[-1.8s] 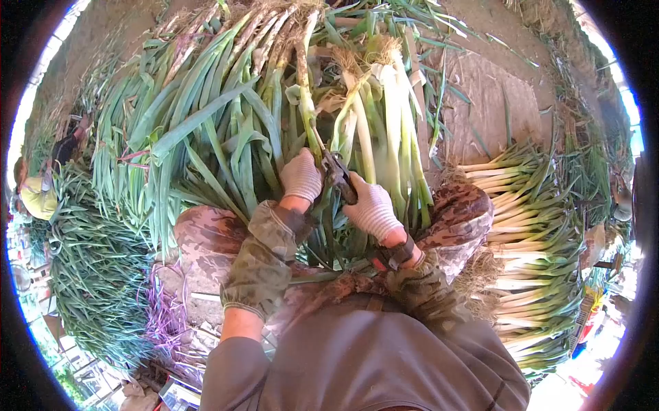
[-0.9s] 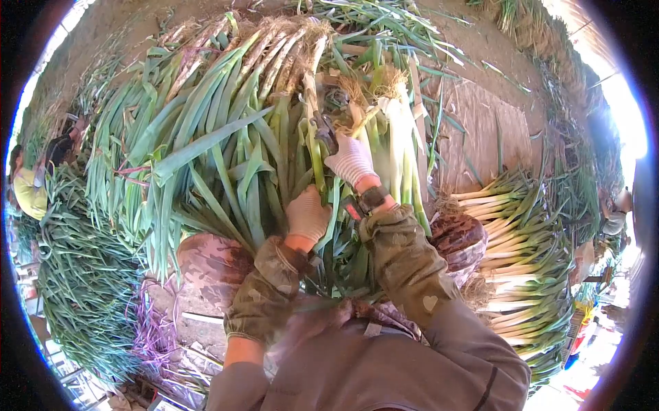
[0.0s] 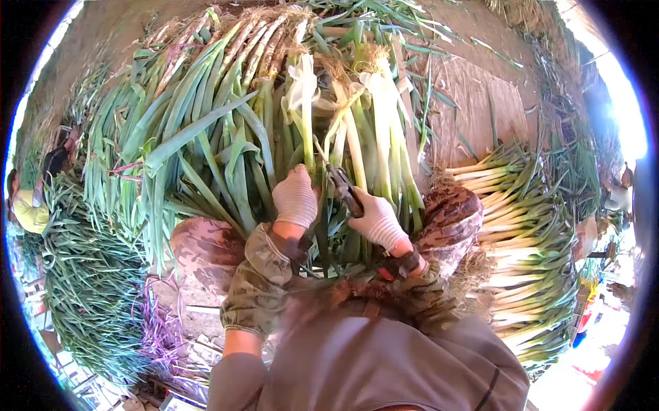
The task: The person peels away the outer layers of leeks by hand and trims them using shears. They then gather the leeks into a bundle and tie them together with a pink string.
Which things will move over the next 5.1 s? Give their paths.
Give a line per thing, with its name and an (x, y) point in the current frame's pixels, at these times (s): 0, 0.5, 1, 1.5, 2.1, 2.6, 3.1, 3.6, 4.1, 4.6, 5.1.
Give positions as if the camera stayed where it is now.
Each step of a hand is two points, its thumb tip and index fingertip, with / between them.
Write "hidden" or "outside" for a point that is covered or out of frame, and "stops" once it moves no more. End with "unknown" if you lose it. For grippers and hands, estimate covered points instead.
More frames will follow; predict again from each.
air blow gun with metal nozzle: (343, 188) (385, 201) (368, 260) hidden hidden hidden hidden hidden hidden hidden hidden
slender leek: (307, 132) (324, 145) (310, 132) (253, 108) (134, 26) (373, 119) (386, 154) (404, 138) (402, 174) (401, 160) (397, 184)
leek with long white stalk: (383, 144) (383, 144) (383, 144) (383, 144) (383, 144) (379, 101) (394, 130) (415, 129) (418, 165) (415, 155) (397, 171)
clump of peeled leek skins: hidden hidden hidden hidden hidden hidden hidden (377, 53) (258, 15) (377, 37) outside
left hand: (313, 188)/(303, 174) (325, 201)/(310, 189) (304, 173)/(306, 167) (269, 164)/(264, 147) (137, 63)/(134, 54) (363, 178)/(354, 166) (393, 219)/(380, 202) (380, 63)/(369, 42) outside (395, 65)/(393, 52) outside
right hand: (353, 216)/(356, 190) (388, 232)/(396, 203) (377, 288)/(383, 253) (379, 191)/(383, 176) (398, 141)/(408, 133) (392, 85)/(396, 88) (386, 121)/(381, 132) (413, 149)/(398, 160) (416, 206)/(405, 208) (401, 188)/(397, 196) (410, 218)/(402, 217)

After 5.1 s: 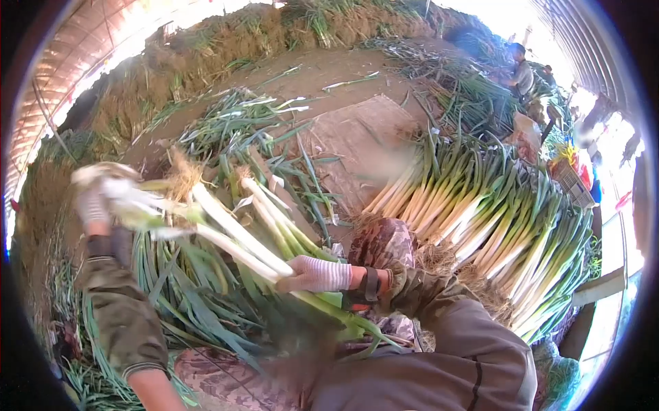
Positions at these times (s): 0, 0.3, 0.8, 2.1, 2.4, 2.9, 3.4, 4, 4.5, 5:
slender leek: (259, 267) (325, 166) (322, 189) (254, 221) (241, 217) (164, 201) (336, 157) (519, 248) (490, 246) hidden
leek with long white stalk: (268, 257) (341, 162) (340, 182) (278, 209) (278, 195) (175, 194) (345, 168) (526, 255) (498, 252) hidden
clump of peeled leek skins: (132, 199) (155, 235) (185, 100) hidden hidden hidden hidden hidden hidden hidden
left hand: (104, 180)/(104, 182) (167, 249)/(164, 246) (181, 82)/(169, 68) (251, 202)/(258, 197) (243, 197)/(247, 192) (155, 151)/(164, 153) (296, 206)/(295, 168) (269, 275)/(255, 272) stops
right hand: (278, 282)/(286, 283) (326, 178)/(319, 189) (328, 203)/(321, 210) (274, 232)/(272, 237) (268, 216)/(272, 225) (259, 154)/(242, 107) (415, 120)/(409, 108) (510, 254)/(511, 262) (489, 232)/(501, 229) (263, 271)/(268, 267)

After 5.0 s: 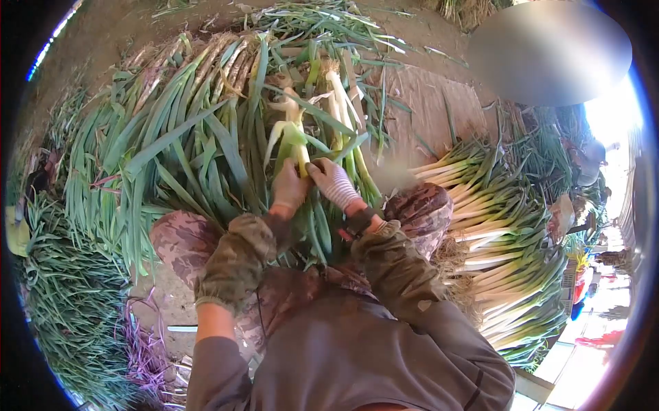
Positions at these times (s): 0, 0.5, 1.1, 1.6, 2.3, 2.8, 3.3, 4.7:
thick leek with bent leaf: (298, 149) (311, 124) (311, 131) (352, 125) (324, 135) (314, 133) (334, 132) (510, 84)
strip of outer leek skin: hidden (292, 114) (291, 111) (221, 95) (223, 42) hidden hidden hidden
left hand: (314, 175)/(297, 166) (298, 77)/(280, 78) (290, 76)/(288, 72) (247, 36)/(239, 37) (240, 33)/(240, 35) (305, 82)/(289, 82) (218, 43)/(212, 48) (335, 68)/(344, 40)
right hand: (311, 167)/(315, 165) (318, 159)/(321, 156) (314, 170)/(321, 164) (354, 166)/(347, 179) (342, 173)/(336, 185) (311, 172)/(319, 166) (326, 177)/(335, 173) (556, 151)/(561, 139)

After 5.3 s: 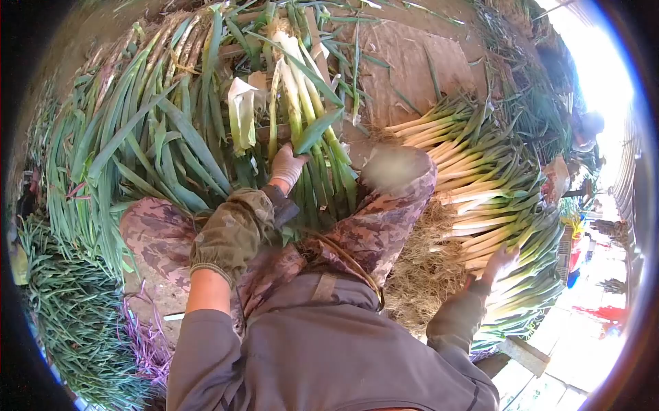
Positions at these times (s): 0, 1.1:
leek with loose pale skin: (293, 108) (276, 108)
left hand: (309, 155)/(299, 148) (250, 108)/(235, 100)
right hand: (505, 241)/(516, 243) (272, 148)/(288, 150)

